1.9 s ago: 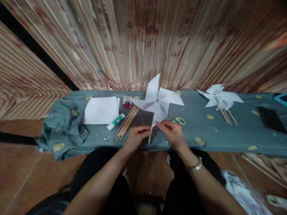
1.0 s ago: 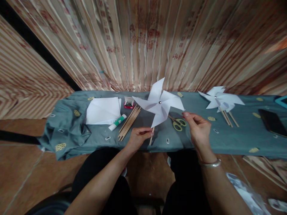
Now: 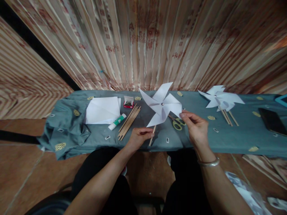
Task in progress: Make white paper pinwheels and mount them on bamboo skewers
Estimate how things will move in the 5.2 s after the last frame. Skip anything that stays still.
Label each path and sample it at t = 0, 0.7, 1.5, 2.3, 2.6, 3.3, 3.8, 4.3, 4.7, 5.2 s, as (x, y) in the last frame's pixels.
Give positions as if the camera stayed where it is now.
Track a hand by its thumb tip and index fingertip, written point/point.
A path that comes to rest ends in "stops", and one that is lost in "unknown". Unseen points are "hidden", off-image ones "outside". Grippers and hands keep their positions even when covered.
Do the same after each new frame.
white paper pinwheel on a skewer: (162, 105) (158, 102) (157, 100) (157, 101) (161, 104) (165, 107) (162, 104) (159, 103) (158, 102) (158, 100)
right hand: (181, 115)/(181, 116) (172, 118)/(172, 119) (162, 122)/(163, 124) (161, 123)/(161, 124) (183, 113)/(183, 112) (183, 112)/(183, 113) (179, 114)/(178, 115) (173, 117)/(173, 118) (168, 119)/(167, 121) (160, 121)/(163, 127)

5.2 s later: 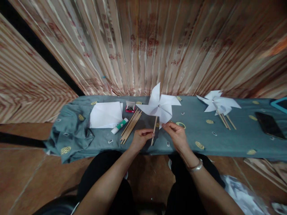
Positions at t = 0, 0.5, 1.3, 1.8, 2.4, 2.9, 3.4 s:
white paper pinwheel on a skewer: (159, 106) (160, 105) (162, 102) (178, 90) (210, 100) (204, 102) (203, 103)
left hand: (156, 135)/(155, 131) (157, 133)/(156, 129) (162, 128)/(161, 125) (161, 128)/(159, 125) (160, 129)/(159, 127) (161, 131)/(161, 129) (158, 131)/(160, 130)
right hand: (161, 125)/(164, 131) (158, 124)/(158, 128) (159, 122)/(158, 122) (173, 110)/(173, 112) (210, 116)/(211, 119) (207, 114)/(213, 118) (176, 115)/(175, 116)

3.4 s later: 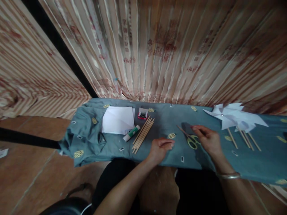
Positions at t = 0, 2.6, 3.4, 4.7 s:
square white paper sheet: (118, 120) (111, 119) (170, 128) (163, 138)
left hand: (174, 144)/(176, 143) (171, 168)/(175, 166) (157, 142)/(159, 137) (169, 164)/(171, 150)
right hand: (194, 128)/(191, 128) (119, 114)/(120, 118) (180, 146)/(175, 143) (174, 137)/(170, 136)

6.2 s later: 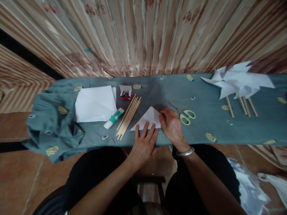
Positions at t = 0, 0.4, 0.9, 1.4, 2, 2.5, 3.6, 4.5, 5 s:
square white paper sheet: (150, 119) (151, 119) (152, 120) (152, 120) (151, 120) (162, 113) (159, 130) stops
right hand: (161, 115)/(158, 113) (158, 118)/(158, 113) (170, 123)/(172, 113) (177, 123)/(178, 114) (166, 123)/(165, 116) (182, 119)/(177, 119) (175, 126)/(164, 120) (176, 141)/(171, 141) (173, 133)/(176, 139)

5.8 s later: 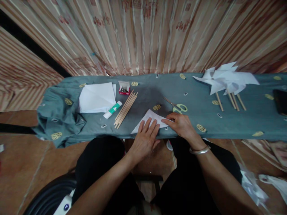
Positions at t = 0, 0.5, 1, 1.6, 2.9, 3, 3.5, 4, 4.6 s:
left hand: (159, 140)/(160, 126) (159, 142)/(159, 125) (157, 142)/(158, 126) (140, 142)/(143, 127) (133, 146)/(137, 131) (136, 146)/(140, 131) (134, 146)/(139, 131) (133, 151)/(132, 136) (139, 134)/(138, 137)
right hand: (162, 119)/(165, 122) (162, 118)/(164, 122) (161, 122)/(163, 115) (175, 123)/(175, 116) (166, 133)/(163, 125) (166, 131)/(163, 124) (167, 128)/(165, 122) (171, 125)/(168, 121) (170, 125)/(166, 122)

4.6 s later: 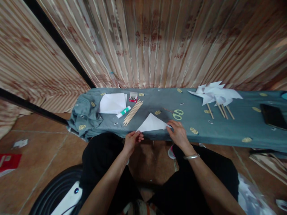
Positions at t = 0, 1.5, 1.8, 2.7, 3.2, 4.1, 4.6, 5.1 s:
square white paper sheet: (152, 124) (145, 117) (152, 121) (155, 112) (157, 106) (147, 100) (141, 94) (141, 97)
green-handled scissors: (174, 113) (174, 113) (174, 113) (174, 113) (174, 113) (174, 122) (166, 119) (163, 122)
left hand: (142, 130)/(142, 133) (129, 123)/(138, 126) (141, 123)/(140, 121) (148, 112)/(146, 112) (149, 107)/(148, 106) (138, 101)/(137, 102) (137, 99)/(135, 100) (133, 100)/(132, 103)
right hand: (167, 126)/(165, 124) (160, 121)/(157, 120) (164, 117)/(161, 116) (170, 109)/(172, 103) (174, 108)/(172, 105) (172, 123)/(172, 121) (168, 119)/(167, 119) (163, 124)/(160, 121)

